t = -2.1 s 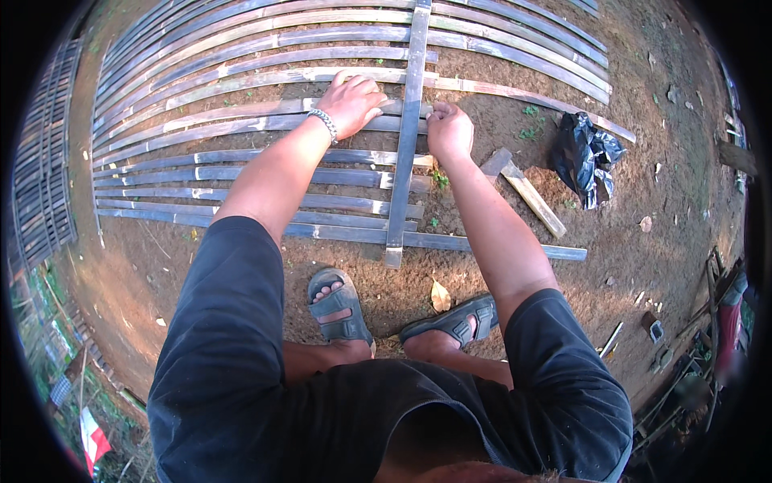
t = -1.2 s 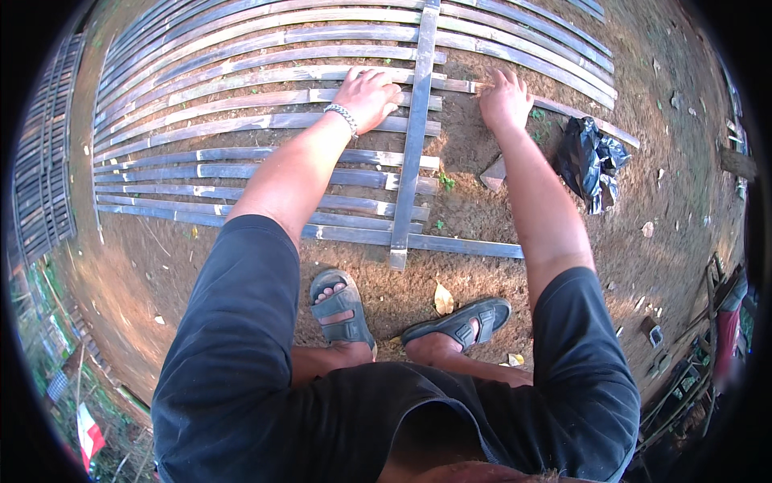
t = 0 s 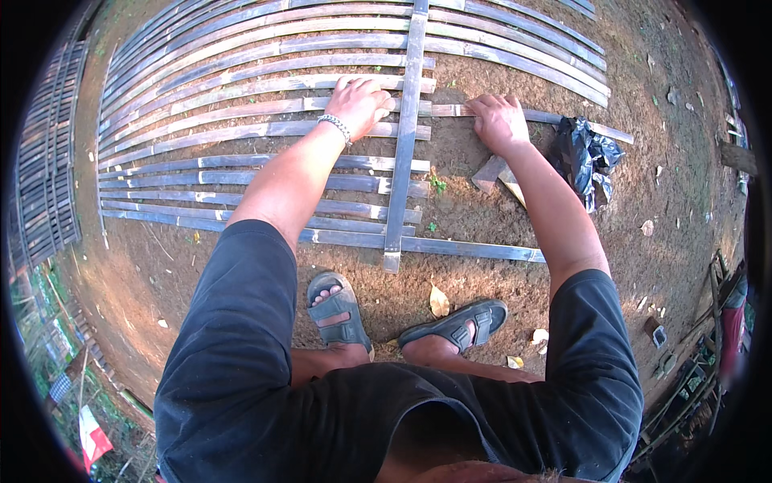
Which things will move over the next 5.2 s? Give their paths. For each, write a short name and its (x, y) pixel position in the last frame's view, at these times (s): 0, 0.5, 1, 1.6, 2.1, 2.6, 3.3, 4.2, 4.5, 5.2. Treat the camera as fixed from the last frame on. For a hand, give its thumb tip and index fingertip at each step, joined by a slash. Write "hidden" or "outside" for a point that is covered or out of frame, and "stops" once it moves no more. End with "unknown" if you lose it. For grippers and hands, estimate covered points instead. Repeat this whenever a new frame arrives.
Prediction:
left hand: (385, 110)/(385, 97) (384, 111)/(386, 90) (403, 124)/(368, 106) (401, 132)/(365, 111) (394, 129)/(362, 107) unknown
right hand: (481, 118)/(471, 106) (481, 117)/(471, 105) (487, 132)/(482, 109) (533, 185)/(532, 168) (594, 183)/(587, 175) (563, 162)/(563, 161) (564, 157)/(559, 151) (474, 198)/(466, 186) (481, 202)/(476, 191) (523, 223)/(529, 200)

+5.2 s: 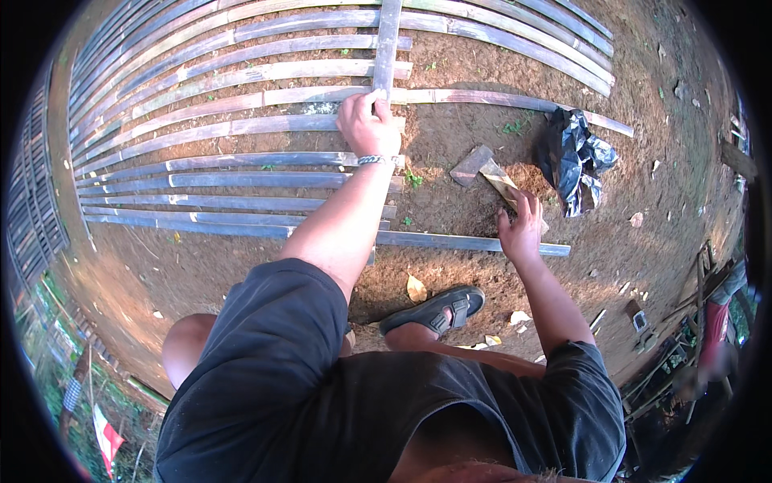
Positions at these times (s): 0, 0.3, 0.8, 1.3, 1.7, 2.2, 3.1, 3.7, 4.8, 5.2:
wooden-handled hatchet: (501, 182) (501, 181) (476, 169) (433, 122) (424, 119) (429, 116) (437, 115) (449, 123) (436, 108) (448, 100)
left hand: (379, 101)/(379, 94) (384, 101)/(383, 98) (384, 101)/(381, 96) (386, 101)/(383, 93) (386, 101)/(384, 96) (387, 102)/(386, 98) (388, 100)/(387, 94) (388, 100)/(386, 93) (372, 111)/(345, 87) (372, 109)/(347, 86)
right hand: (505, 213)/(512, 190) (519, 214)/(528, 190) (487, 220)/(488, 197) (454, 175)/(457, 141) (449, 164)/(451, 133) (447, 164)/(452, 131) (448, 161)/(453, 130) (461, 178)/(471, 151) (439, 158)/(448, 126) (446, 155)/(453, 120)

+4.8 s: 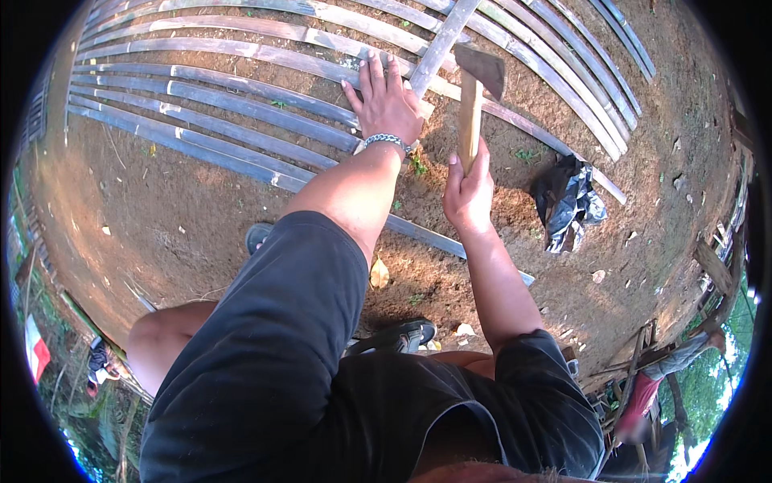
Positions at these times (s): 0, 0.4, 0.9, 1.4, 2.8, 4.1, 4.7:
wooden-handled hatchet: (470, 111) (478, 126) (456, 134) (471, 171) (441, 148) (502, 236) (497, 287)
left hand: (403, 90)/(387, 57) (404, 88)/(390, 57) (407, 84)/(392, 54) (405, 80)/(390, 49) (408, 80)/(391, 50) (400, 81)/(379, 50) (409, 117)/(386, 92)
right hand: (452, 157)/(472, 131) (461, 157)/(479, 128) (457, 155)/(476, 126) (462, 153)/(487, 131) (456, 150)/(471, 135) (501, 245)/(519, 229) (502, 110)/(494, 86)

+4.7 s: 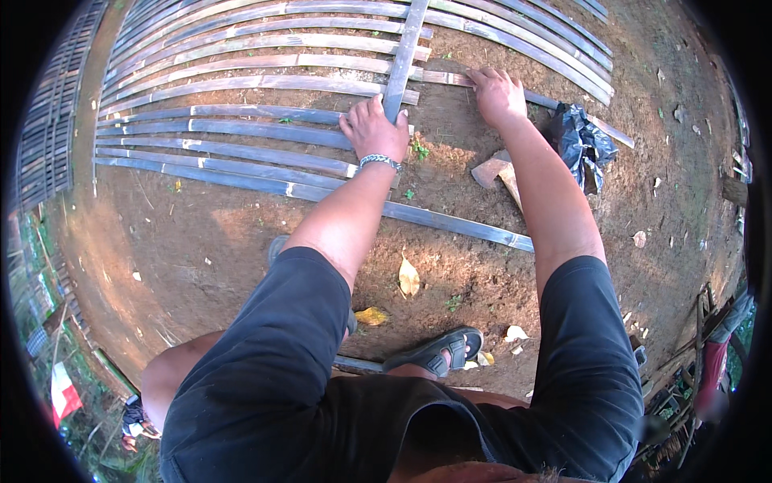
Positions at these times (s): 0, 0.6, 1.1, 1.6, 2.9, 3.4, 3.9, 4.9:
left hand: (402, 114)/(376, 96) (401, 111)/(384, 96) (400, 111)/(385, 97) (400, 111)/(385, 97) (367, 96)/(370, 80) unknown
right hand: (484, 87)/(470, 69) (486, 94)/(469, 80) (492, 100)/(472, 89) (496, 104)/(471, 90) (494, 103)/(471, 91) (493, 106)/(469, 94) (488, 107)/(465, 95) (484, 104)/(462, 95)

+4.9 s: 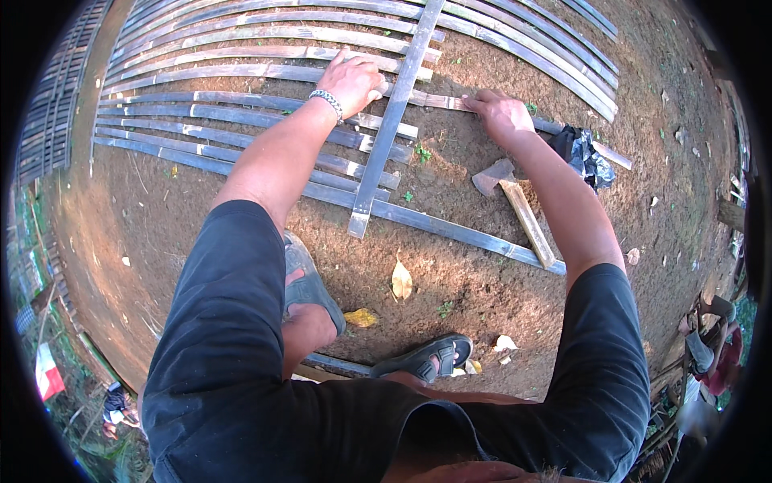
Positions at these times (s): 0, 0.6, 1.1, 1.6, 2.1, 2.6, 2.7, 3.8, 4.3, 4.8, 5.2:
short bamboo strip: (540, 123) (539, 123) (529, 122) (529, 122) (529, 122) (539, 123) (541, 123) (549, 126) (567, 126) (587, 119) (591, 123)
left hand: (375, 95)/(378, 81) (395, 108)/(366, 84) (395, 112)/(368, 91) (395, 116)/(369, 95) (395, 115)/(368, 95) (395, 112)/(368, 91) (394, 111)/(368, 90) (392, 106)/(367, 84) (391, 103)/(366, 82) (391, 109)/(368, 86) (395, 112)/(370, 89)
right hand: (489, 112)/(467, 102) (487, 114)/(466, 102) (471, 123)/(466, 102) (387, 50)/(392, 33) (432, 51)/(434, 39) (489, 119)/(471, 103) (491, 117)/(470, 102) (499, 114)/(469, 97) (506, 113)/(474, 96) (540, 111)/(516, 95) (567, 117)/(549, 101)

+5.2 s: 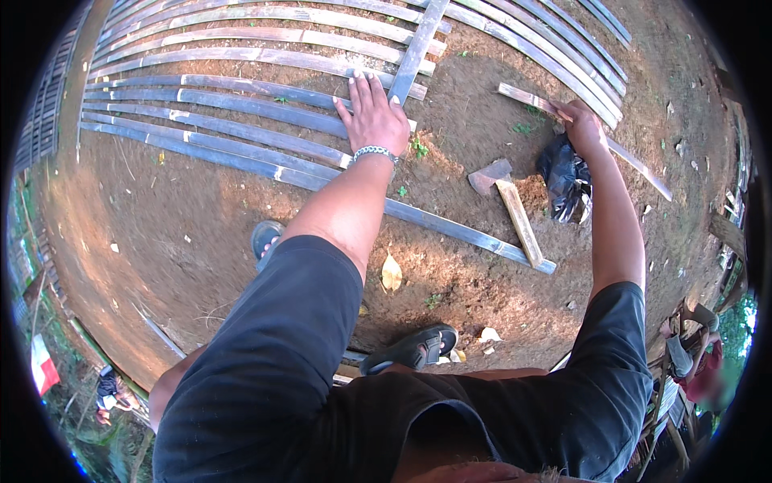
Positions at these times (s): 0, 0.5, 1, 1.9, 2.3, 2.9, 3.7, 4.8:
left hand: (392, 102)/(368, 76) (394, 107)/(367, 81) (394, 107)/(369, 81) (391, 99)/(364, 72) (394, 100)/(368, 73) (400, 103)/(370, 74) (401, 102)/(375, 74) (410, 111)/(412, 109)
right hand: (569, 121)/(553, 103) (399, 42)/(398, 13) (383, 44)/(391, 16) (561, 162)/(559, 155) (562, 160)/(562, 158) (568, 163)/(569, 160) (599, 172)/(600, 166) (434, 118)/(447, 88)

